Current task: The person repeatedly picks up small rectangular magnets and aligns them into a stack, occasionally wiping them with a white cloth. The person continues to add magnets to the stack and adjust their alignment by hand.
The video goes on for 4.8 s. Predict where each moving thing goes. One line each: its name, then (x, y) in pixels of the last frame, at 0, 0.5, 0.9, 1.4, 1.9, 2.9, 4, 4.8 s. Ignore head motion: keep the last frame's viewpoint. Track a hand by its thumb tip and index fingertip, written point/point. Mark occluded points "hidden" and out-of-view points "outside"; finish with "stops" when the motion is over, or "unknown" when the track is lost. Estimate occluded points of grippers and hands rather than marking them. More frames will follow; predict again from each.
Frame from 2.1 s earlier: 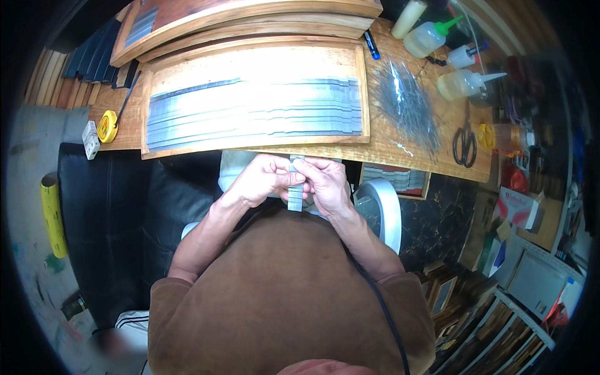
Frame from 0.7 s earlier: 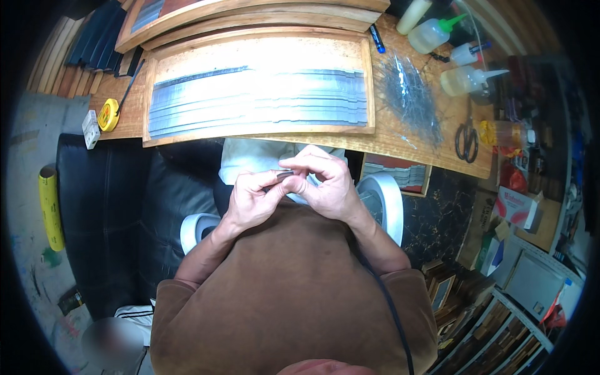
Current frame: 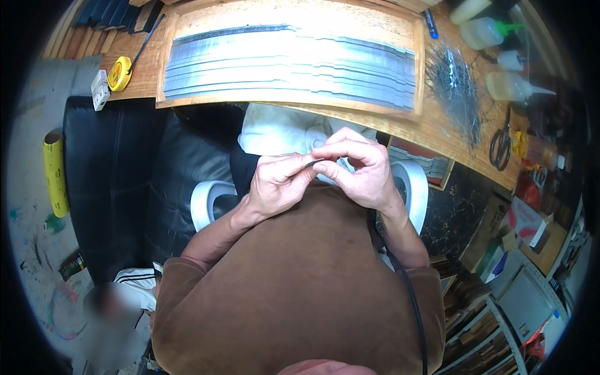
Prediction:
stack of thin gray metal strips: (313, 163) (313, 164) (313, 164) (310, 168) (310, 169) (312, 169) (305, 160) (357, 129)
left hand: (319, 167)/(321, 159) (319, 167)/(323, 159) (321, 172)/(326, 163) (322, 174)/(323, 170) (323, 174)/(325, 168) (324, 176)/(330, 163) (319, 162)/(327, 151) (355, 126)/(369, 128)
right hand: (316, 167)/(314, 154) (316, 167)/(317, 157) (316, 169)/(316, 159) (312, 173)/(312, 159) (313, 175)/(313, 162) (317, 173)/(319, 165) (372, 151)/(376, 147) (364, 133)/(365, 118)

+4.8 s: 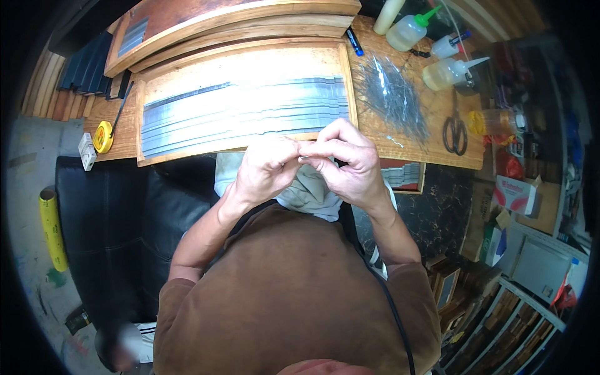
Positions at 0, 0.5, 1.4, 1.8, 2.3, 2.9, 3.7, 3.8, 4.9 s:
stack of thin gray metal strips: (301, 157) (294, 196) (292, 157) (292, 158) (288, 183) (266, 197) (266, 199) (266, 199) (261, 192)
left hand: (301, 155)/(312, 153) (303, 186)/(309, 186) (297, 158)/(313, 148) (299, 168)/(302, 169) (294, 173)/(299, 177) (275, 197)/(277, 193) (277, 200)/(281, 194) (278, 201)/(281, 195) (274, 196)/(274, 196)
right hand: (306, 159)/(301, 147) (296, 170)/(293, 172) (298, 162)/(292, 148) (297, 160)/(297, 155) (291, 162)/(288, 169) (271, 197)/(266, 189) (271, 201)/(266, 192) (271, 201)/(267, 191) (263, 192)/(264, 185)

